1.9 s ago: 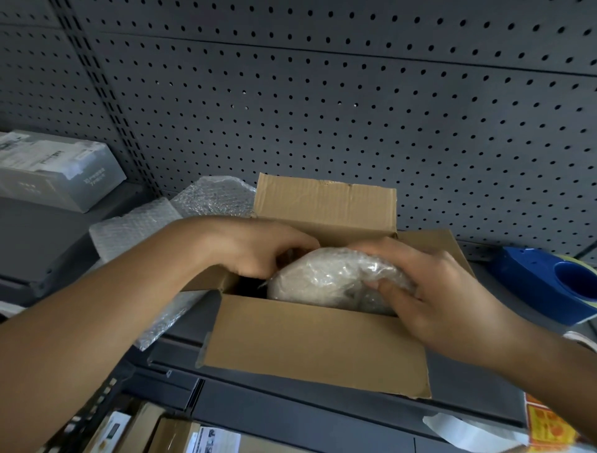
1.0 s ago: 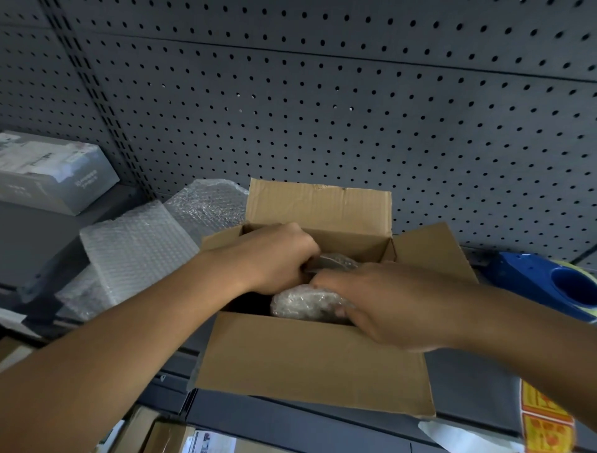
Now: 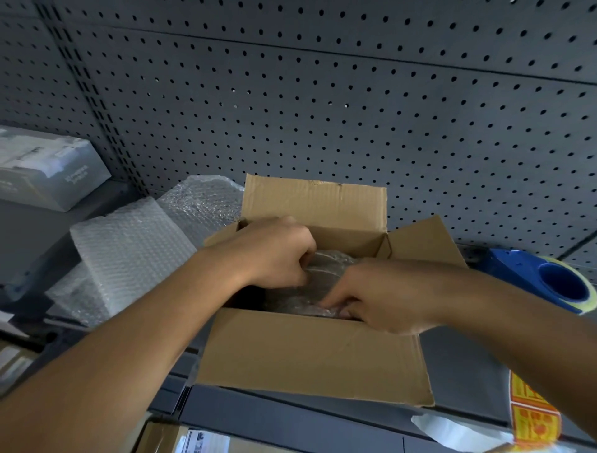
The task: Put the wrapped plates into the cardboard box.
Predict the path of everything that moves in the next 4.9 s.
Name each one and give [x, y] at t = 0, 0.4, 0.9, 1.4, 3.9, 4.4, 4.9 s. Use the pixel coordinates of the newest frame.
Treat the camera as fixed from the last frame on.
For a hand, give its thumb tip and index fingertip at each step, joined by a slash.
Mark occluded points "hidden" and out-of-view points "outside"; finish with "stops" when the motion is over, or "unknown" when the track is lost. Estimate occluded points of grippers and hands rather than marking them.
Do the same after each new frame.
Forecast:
brown cardboard box: [315, 297] [315, 297] [323, 299] [329, 288] [401, 333] stops
bubble-wrapped plate: [312, 304] [307, 288] [379, 290] stops
whitish bubble wrap sheets: [138, 248] [138, 248] [138, 248] [138, 248] [290, 168] [323, 207] [309, 228]
left hand: [305, 273]/[294, 271] [313, 247]/[307, 244] [265, 322]/[247, 229] [285, 329]/[268, 237] [212, 163]/[228, 146] [271, 223]/[281, 158] [287, 232]/[285, 216]
right hand: [338, 303]/[309, 310] [335, 299]/[310, 282] [553, 292]/[541, 269] [590, 341]/[582, 311] [416, 168]/[361, 182] [568, 107]/[440, 140] [374, 223]/[366, 170]

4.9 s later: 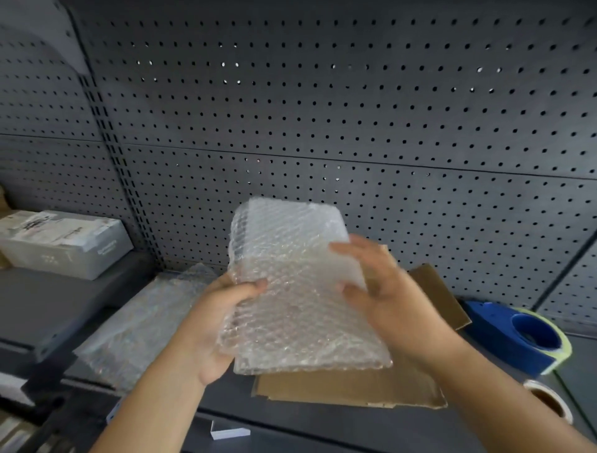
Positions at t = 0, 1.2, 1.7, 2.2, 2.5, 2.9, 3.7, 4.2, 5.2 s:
brown cardboard box: [350, 374] [350, 374] [350, 374] [350, 374] [339, 350] [331, 347] [340, 343] stops
whitish bubble wrap sheets: [300, 288] [323, 261] [327, 303] [337, 267] [305, 290] [295, 303] [293, 299] [293, 301] [296, 316]
left hand: [271, 291]/[273, 279] [274, 267]/[271, 241] [284, 264]/[280, 280] [302, 284]/[282, 263] [272, 293]/[276, 277] [261, 275]/[272, 267] [278, 286]/[272, 265] [277, 287]/[282, 269] [254, 293]/[258, 264]
right hand: [335, 282]/[326, 244] [348, 250]/[333, 231] [357, 265]/[359, 267] [348, 241]/[342, 217] [297, 264]/[293, 221] [271, 292]/[287, 266] [276, 326]/[266, 334] [294, 317]/[275, 320] [286, 318]/[288, 324]

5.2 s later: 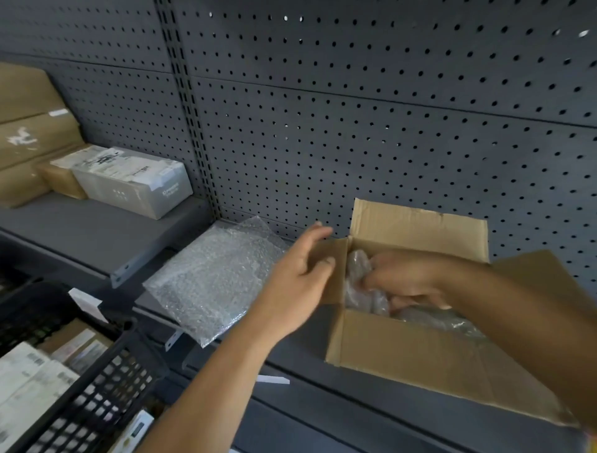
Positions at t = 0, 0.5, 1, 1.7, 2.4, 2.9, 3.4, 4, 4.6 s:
clear bubble wrap sheets: [216, 277] [219, 265] [200, 193] [506, 152] [543, 242] [555, 281] [494, 239] [556, 298] [478, 306]
left hand: [331, 255]/[338, 223] [234, 304]/[229, 279] [162, 198]/[173, 196] [386, 181]/[431, 189] [428, 251]/[459, 238] [381, 232]/[447, 241] [451, 186]/[472, 210] [476, 283]/[478, 262] [448, 308]/[429, 301]
right hand: [357, 286]/[356, 292] [406, 245]/[397, 238] [434, 221]/[416, 217] [530, 195]/[450, 210] [596, 273]/[571, 266] outside/[570, 219] [508, 272]/[468, 216] [520, 262]/[494, 209] [464, 285]/[458, 285]

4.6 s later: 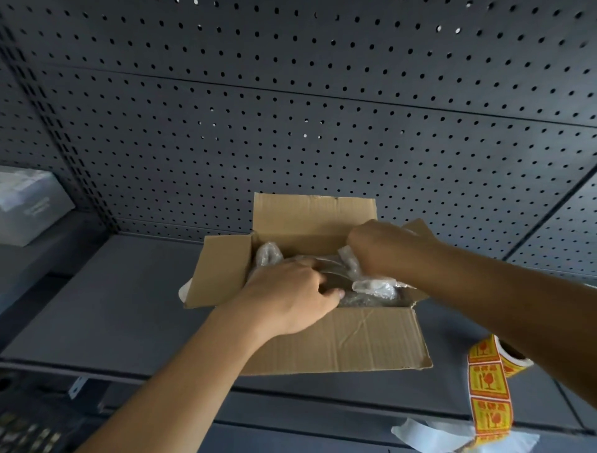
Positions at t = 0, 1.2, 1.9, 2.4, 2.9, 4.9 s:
clear bubble wrap sheets: [371, 278] [386, 288] [383, 290] [373, 292] hidden hidden
left hand: [347, 286]/[336, 281] [336, 275]/[321, 283] [307, 260]/[321, 259] [309, 265]/[313, 264] [312, 264]/[316, 263] [275, 309]/[280, 269]
right hand: [362, 261]/[359, 261] [385, 269]/[370, 273] [391, 274]/[382, 280] [379, 284]/[360, 279] [363, 288]/[358, 293] [400, 293]/[367, 268]

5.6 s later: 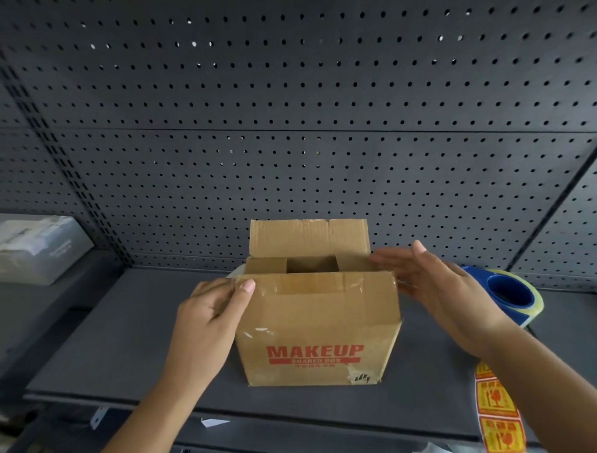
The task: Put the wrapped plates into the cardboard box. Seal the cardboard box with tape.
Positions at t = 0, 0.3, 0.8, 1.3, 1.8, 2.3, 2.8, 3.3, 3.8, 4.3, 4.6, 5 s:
brown cardboard box: [315, 313] [316, 312] [314, 319] [317, 320] [328, 318] [350, 317] [351, 311] [332, 318] [331, 320] [334, 323] [343, 321] [343, 321]
blue tape dispenser: [504, 294] [504, 294] [504, 294] [504, 294] [481, 293] [489, 286] [498, 232] [376, 235] [278, 238] [287, 251] stops
left hand: [251, 281]/[248, 315] [255, 288]/[250, 281] [256, 282]/[247, 245] [279, 274]/[280, 259] [296, 287]/[282, 255] [330, 296]/[300, 268] [329, 321]/[318, 267] [316, 311]/[306, 266] [303, 304]/[285, 272] [307, 323]/[282, 273] [314, 332]/[296, 276] [319, 327]/[295, 279]
right hand: [412, 247]/[374, 253] [365, 229]/[356, 222] [338, 280]/[324, 279] [348, 289]/[333, 284] [483, 293]/[490, 268] [508, 298]/[497, 272] [530, 185]/[476, 184] unknown

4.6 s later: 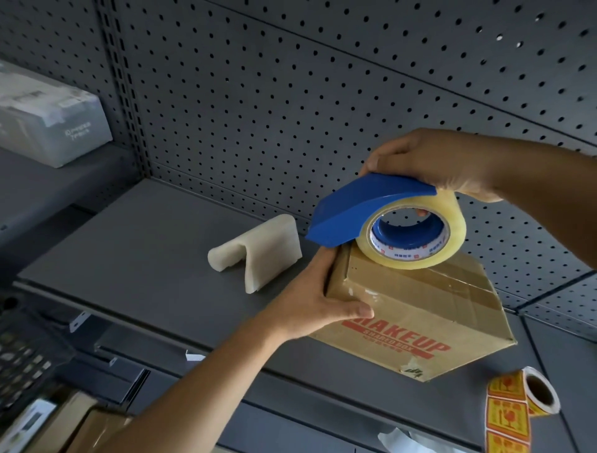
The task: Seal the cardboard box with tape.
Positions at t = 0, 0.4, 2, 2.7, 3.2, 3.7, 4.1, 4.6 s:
blue tape dispenser: [392, 219] [396, 221] [417, 212] [422, 218] [431, 221] [457, 226] [469, 232] [468, 229]
left hand: [372, 310]/[357, 245] [383, 307]/[359, 248] [376, 295]/[364, 241] [371, 295]/[363, 227] [369, 295]/[361, 228] [368, 296]/[354, 212] [365, 306]/[361, 231] [365, 312]/[370, 238]
right hand: [364, 164]/[361, 188] [369, 162]/[362, 187] [383, 229]/[382, 214] [398, 233]/[397, 221] [409, 224]/[411, 218] [419, 233]/[416, 210] [443, 239]/[392, 210] [444, 233]/[396, 209]

